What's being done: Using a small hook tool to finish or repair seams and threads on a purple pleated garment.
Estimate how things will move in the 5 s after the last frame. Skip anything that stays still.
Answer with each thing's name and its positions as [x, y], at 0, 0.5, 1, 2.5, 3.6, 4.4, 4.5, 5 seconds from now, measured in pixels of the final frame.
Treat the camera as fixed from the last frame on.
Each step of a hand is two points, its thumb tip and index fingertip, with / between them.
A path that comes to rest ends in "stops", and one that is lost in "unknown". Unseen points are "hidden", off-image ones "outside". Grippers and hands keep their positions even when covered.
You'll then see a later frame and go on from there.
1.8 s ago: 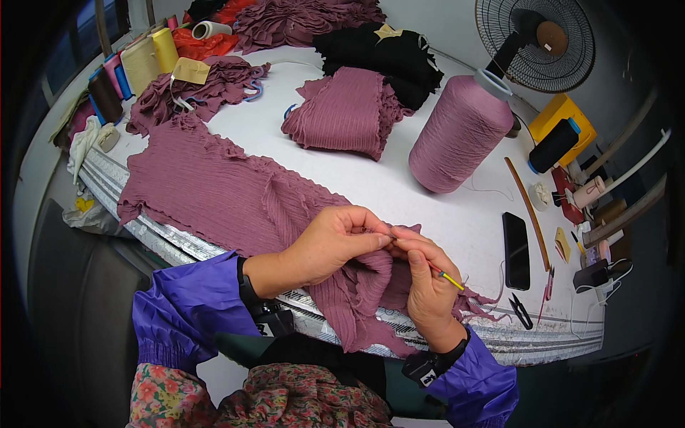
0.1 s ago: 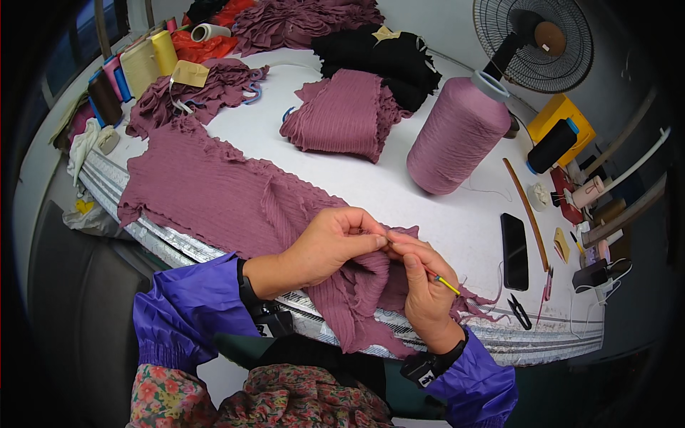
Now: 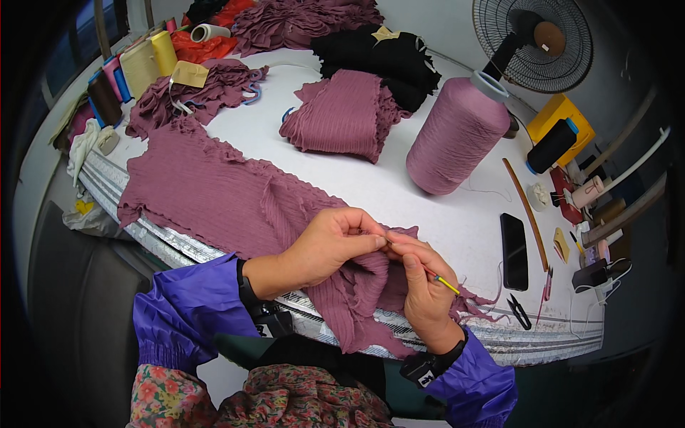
small hook tool with red and yellow handle: [434, 276] [436, 273] [435, 273] [394, 256] [436, 274] stops

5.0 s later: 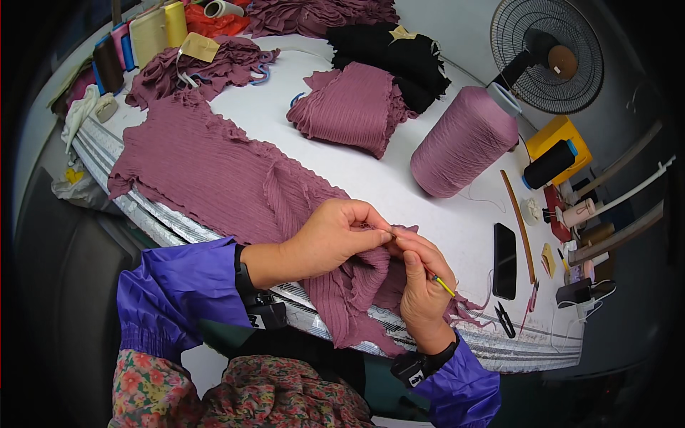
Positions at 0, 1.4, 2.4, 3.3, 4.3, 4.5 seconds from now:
small hook tool with red and yellow handle: [433, 276] [438, 272] [439, 261] [438, 271] stops
right hand: [405, 251]/[401, 240] [414, 251]/[403, 243] [417, 244]/[402, 237] [413, 250]/[403, 240] [410, 251]/[401, 241] unknown

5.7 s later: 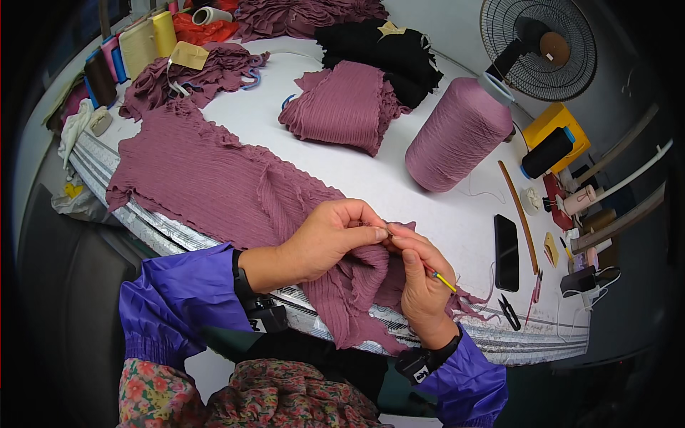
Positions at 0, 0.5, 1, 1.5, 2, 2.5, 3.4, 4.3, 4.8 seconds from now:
small hook tool with red and yellow handle: [433, 273] [430, 278] [433, 275] [440, 257] [411, 232] [401, 219] [405, 238] [439, 261] [440, 262]
purple pleated garment: [265, 201] [265, 202] [267, 200] [264, 201] [273, 203] [296, 213] [270, 209] [261, 206] [262, 205]
left hand: [383, 233]/[384, 231] [379, 233]/[383, 231] [382, 232]/[387, 228] [380, 235]/[385, 232] [356, 216]/[358, 218] [311, 189]/[309, 176] [375, 224]/[380, 222] [384, 234]/[388, 230] [384, 233]/[389, 231]
right hand: [402, 250]/[397, 238] [397, 252]/[396, 241] [401, 251]/[399, 240] [419, 242]/[401, 235] [395, 224]/[379, 227] [383, 213]/[376, 220] [407, 233]/[394, 230] [420, 240]/[403, 233] [420, 242]/[405, 234]

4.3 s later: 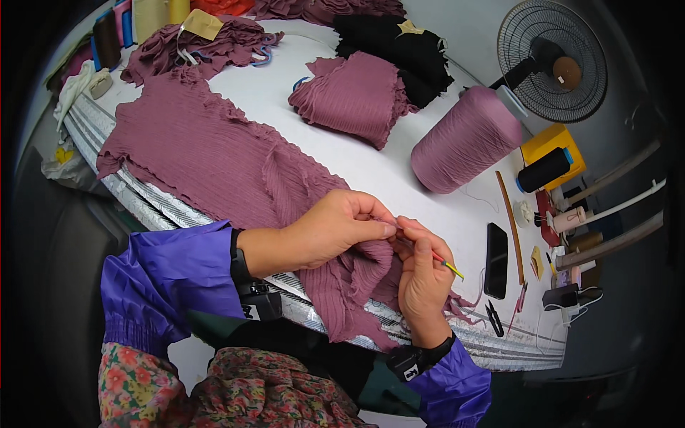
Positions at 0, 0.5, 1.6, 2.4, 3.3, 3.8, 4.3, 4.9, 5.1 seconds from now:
small hook tool with red and yellow handle: [441, 261] [442, 262] [439, 266] [441, 267] [447, 250] [453, 254] [447, 258] [442, 261] [443, 262]
purple pleated garment: [264, 186] [265, 185] [265, 184] hidden [269, 185] [256, 169] [246, 180] [265, 186] [265, 185]
right hand: [424, 238]/[407, 230] [424, 241]/[410, 231] [416, 243]/[405, 233] [415, 243]/[405, 234] [435, 235]/[414, 232] [438, 235]/[422, 229] [427, 235]/[414, 224] [423, 240]/[409, 232] [422, 240]/[408, 232]

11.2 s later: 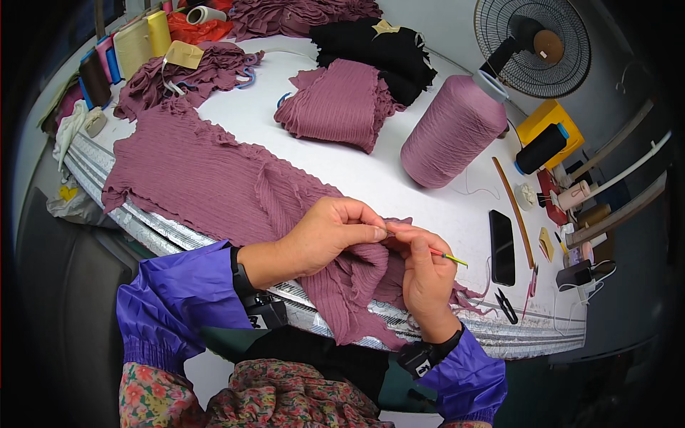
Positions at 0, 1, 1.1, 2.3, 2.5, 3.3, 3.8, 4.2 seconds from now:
small hook tool with red and yellow handle: [441, 254] hidden hidden [436, 266] [437, 264] [444, 248] [438, 255] [437, 257]

